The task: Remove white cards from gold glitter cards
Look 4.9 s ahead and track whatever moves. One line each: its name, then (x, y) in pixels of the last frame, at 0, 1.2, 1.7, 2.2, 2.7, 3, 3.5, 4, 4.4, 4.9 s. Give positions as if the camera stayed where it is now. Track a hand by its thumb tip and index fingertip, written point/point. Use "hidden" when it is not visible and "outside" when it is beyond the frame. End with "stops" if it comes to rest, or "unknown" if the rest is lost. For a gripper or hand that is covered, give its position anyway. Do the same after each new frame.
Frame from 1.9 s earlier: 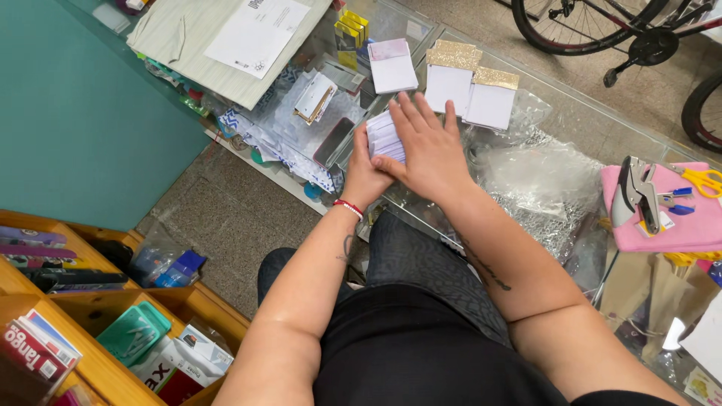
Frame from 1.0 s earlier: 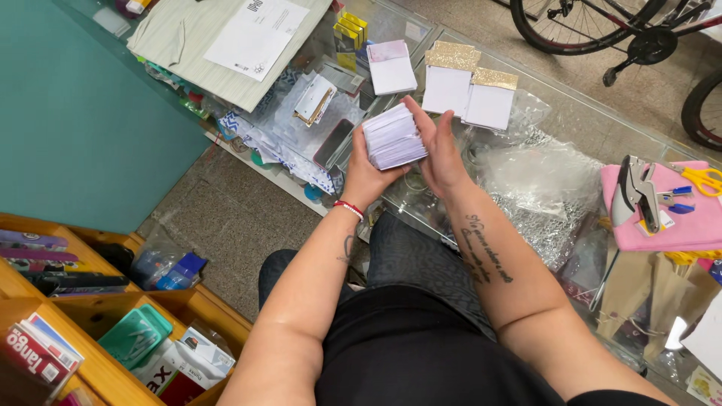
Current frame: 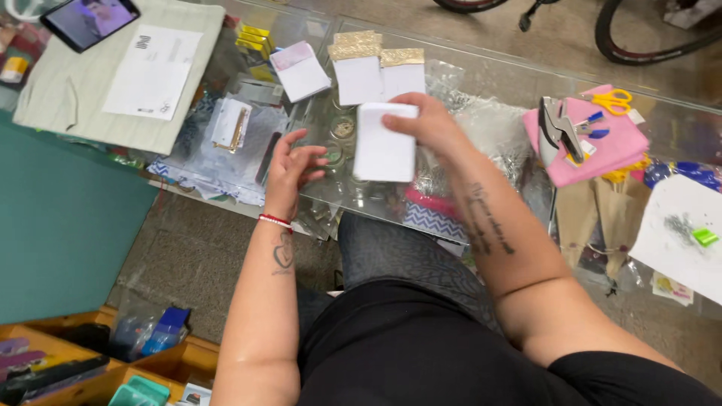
thick stack of white cards: (386, 142) (468, 140) stops
gold glitter card cover: (402, 56) (402, 56) (402, 56) (402, 56) (402, 56) (393, 62) (409, 27) (305, 128) (312, 137) (309, 134)
thin bunch of white cards: (404, 80) (404, 80) (404, 80) (404, 80) (404, 80) (389, 84) (417, 46) (312, 162) (311, 174) (311, 173)
left hand: (305, 149)/(303, 132) (322, 162)/(322, 151) (320, 162)/(321, 150) (392, 178)/(374, 146) (412, 171)/(383, 138) (426, 172)/(401, 136) (396, 142)/(383, 115) (281, 128)/(309, 117) (286, 134)/(320, 126) (290, 131)/(323, 126)
right hand: (378, 126)/(386, 106) (437, 101)/(451, 105) (385, 167)/(396, 165) (395, 118)/(390, 113) (400, 113)/(400, 98) (402, 101)/(402, 100) (438, 51)/(432, 61) (332, 157)/(323, 153) (325, 180)/(322, 169) (333, 157)/(338, 116)

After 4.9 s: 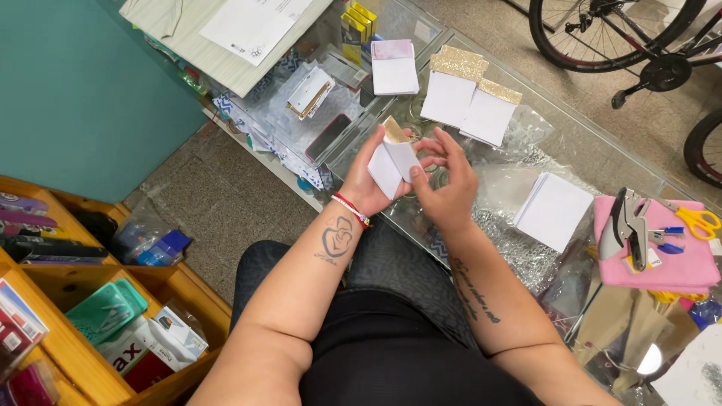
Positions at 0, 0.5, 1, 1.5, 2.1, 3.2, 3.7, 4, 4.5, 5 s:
gold glitter card cover: (395, 132) (408, 142) (387, 158) (396, 158) (422, 153) (425, 149) (437, 148) (402, 152) (404, 152) (408, 155)
thin bunch of white cards: (385, 171) (397, 184) (385, 201) (386, 199) (392, 193) (376, 143) stops
thin bunch of white cards: hidden hidden hidden hidden hidden (421, 152) (409, 154) (391, 191) stops
white card: hidden hidden hidden hidden (458, 143) (431, 151) (438, 148) (421, 165) (429, 153) (435, 148)
left hand: (381, 123)/(411, 131) (401, 139)/(418, 162) (396, 177)/(388, 183) (408, 184)/(402, 188) (407, 184)/(403, 180) (422, 149)/(423, 149) (395, 152)/(397, 154) (396, 163)/(397, 165) (401, 170)/(403, 171) (401, 170)/(404, 171)
right hand: (413, 166)/(437, 129) (413, 159)/(413, 143) (399, 171)/(402, 171) (408, 157)/(411, 172) (446, 142)/(452, 142) (413, 168)/(431, 126) (421, 162)/(431, 128) (409, 167)/(405, 146) (413, 165)/(431, 187) (415, 162)/(424, 178)

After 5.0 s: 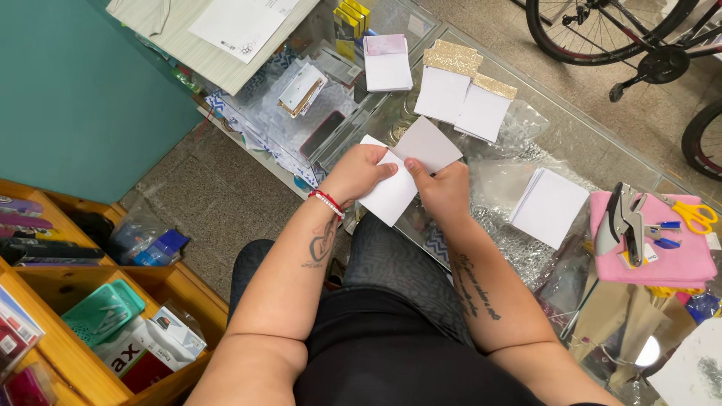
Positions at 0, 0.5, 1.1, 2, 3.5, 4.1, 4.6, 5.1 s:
gold glitter card cover: (402, 152) (401, 152) (403, 153) (402, 153) (414, 156) (427, 144) (414, 151) (412, 154)
thin bunch of white cards: (388, 193) (389, 192) (392, 192) (392, 192) (394, 189) (377, 167) (381, 169) (381, 183)
white card: (430, 144) (428, 153) (435, 144) (436, 144) (455, 133) (469, 130) (457, 131) (426, 167)
left hand: (395, 168)/(398, 168) (398, 167)/(397, 171) (397, 168)/(394, 169) (398, 168)/(397, 170) (406, 170)/(408, 167) (371, 152)/(364, 133) (373, 144)/(370, 134) (403, 136)/(406, 160)
right hand: (409, 160)/(419, 175) (408, 163)/(425, 178) (403, 154)/(415, 164) (409, 154)/(418, 165) (418, 142)/(439, 134) (437, 139)/(448, 132) (429, 147)/(438, 138) (416, 158)/(411, 151)

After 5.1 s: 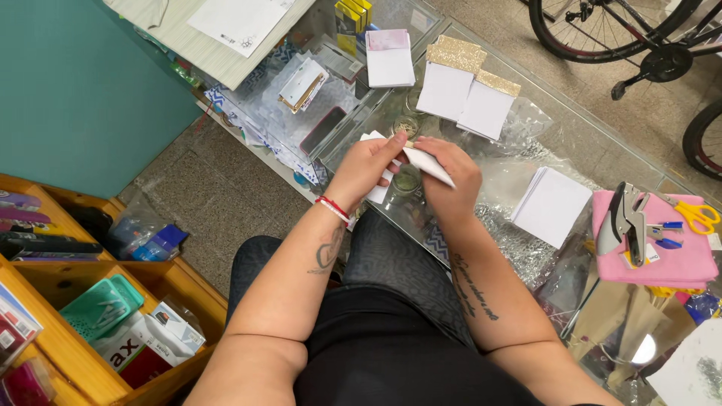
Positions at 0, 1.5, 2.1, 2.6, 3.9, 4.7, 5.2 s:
gold glitter card cover: (414, 151) (424, 141) (413, 140) (396, 154) (404, 161) (362, 137) (283, 61)
white card: (431, 166) (376, 158) (378, 180) stops
left hand: (405, 133)/(408, 158) (368, 142)/(361, 128) (396, 132)/(382, 112) (404, 150)/(396, 130) (415, 159)/(405, 134) (346, 120)/(361, 122) (274, 48)/(263, 42)
right hand: (419, 156)/(414, 149) (437, 140)/(439, 139) (431, 143)/(431, 135) (415, 152)/(413, 145) (417, 159)/(408, 163) (441, 158)/(438, 169) (420, 157)/(428, 175)

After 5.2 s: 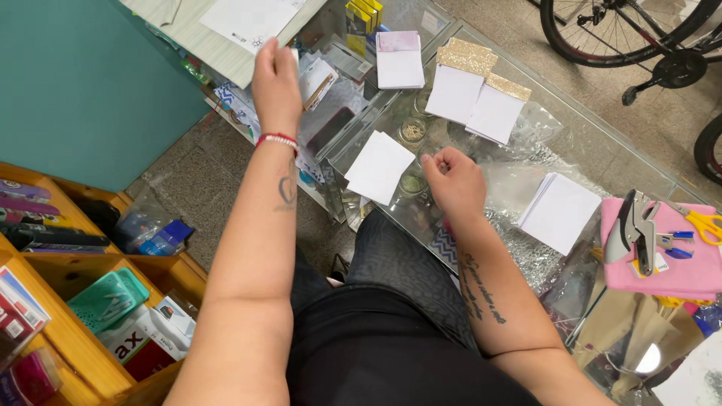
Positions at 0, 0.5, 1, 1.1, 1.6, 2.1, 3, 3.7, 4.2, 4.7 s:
gold glitter card cover: (293, 60) (322, 72) (311, 81) stops
white card: (379, 167) (379, 167) (385, 167) (387, 169) (399, 177) stops
white card pad with pink top: (399, 60) (399, 60) (399, 60) (399, 60) (399, 60) (399, 69) (415, 125) (415, 130) (379, 32) (392, 67)
white card pad with gold top: hidden hidden hidden hidden hidden hidden (422, 123) (429, 131) (454, 124) (441, 126)
left hand: (285, 46)/(275, 40) (334, 77)/(309, 35) (368, 152)/(362, 142) (368, 153)/(362, 142) (387, 91)/(396, 68) (381, 96)/(387, 93) (385, 132)/(393, 127) (390, 133)/(398, 130) (363, 51)/(365, 46) (387, 93)/(392, 90)
right hand: (427, 158)/(435, 176) (409, 166)/(410, 171) (392, 189)/(401, 192) (395, 186)/(404, 193) (399, 177)/(407, 188) (399, 176)/(406, 186) (417, 159)/(462, 118) (441, 147)/(453, 136) (465, 145)/(465, 137) (461, 143)/(460, 138)

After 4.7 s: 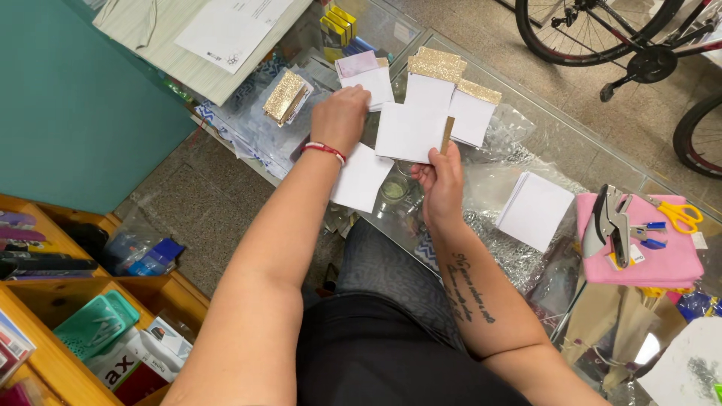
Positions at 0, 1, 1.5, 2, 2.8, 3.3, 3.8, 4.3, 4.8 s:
white card pad with gold top: (414, 134) (394, 140) (398, 147) (390, 171) (419, 148) (399, 150) (394, 176) (396, 173) (406, 164)
left hand: (362, 104)/(367, 100) (373, 146)/(377, 149) (376, 156)/(379, 160) (381, 171)/(385, 161) (375, 159)/(382, 149) (375, 158)/(379, 154) (382, 178)/(388, 164) (380, 182)/(390, 168) (378, 173)/(384, 157)
right hand: (434, 149)/(434, 145) (383, 169)/(413, 121) (404, 156)/(417, 128) (393, 165)/(400, 138) (428, 147)/(421, 150) (382, 179)/(393, 151) (392, 164)/(398, 186) (394, 156)/(396, 155) (414, 145)/(413, 152)

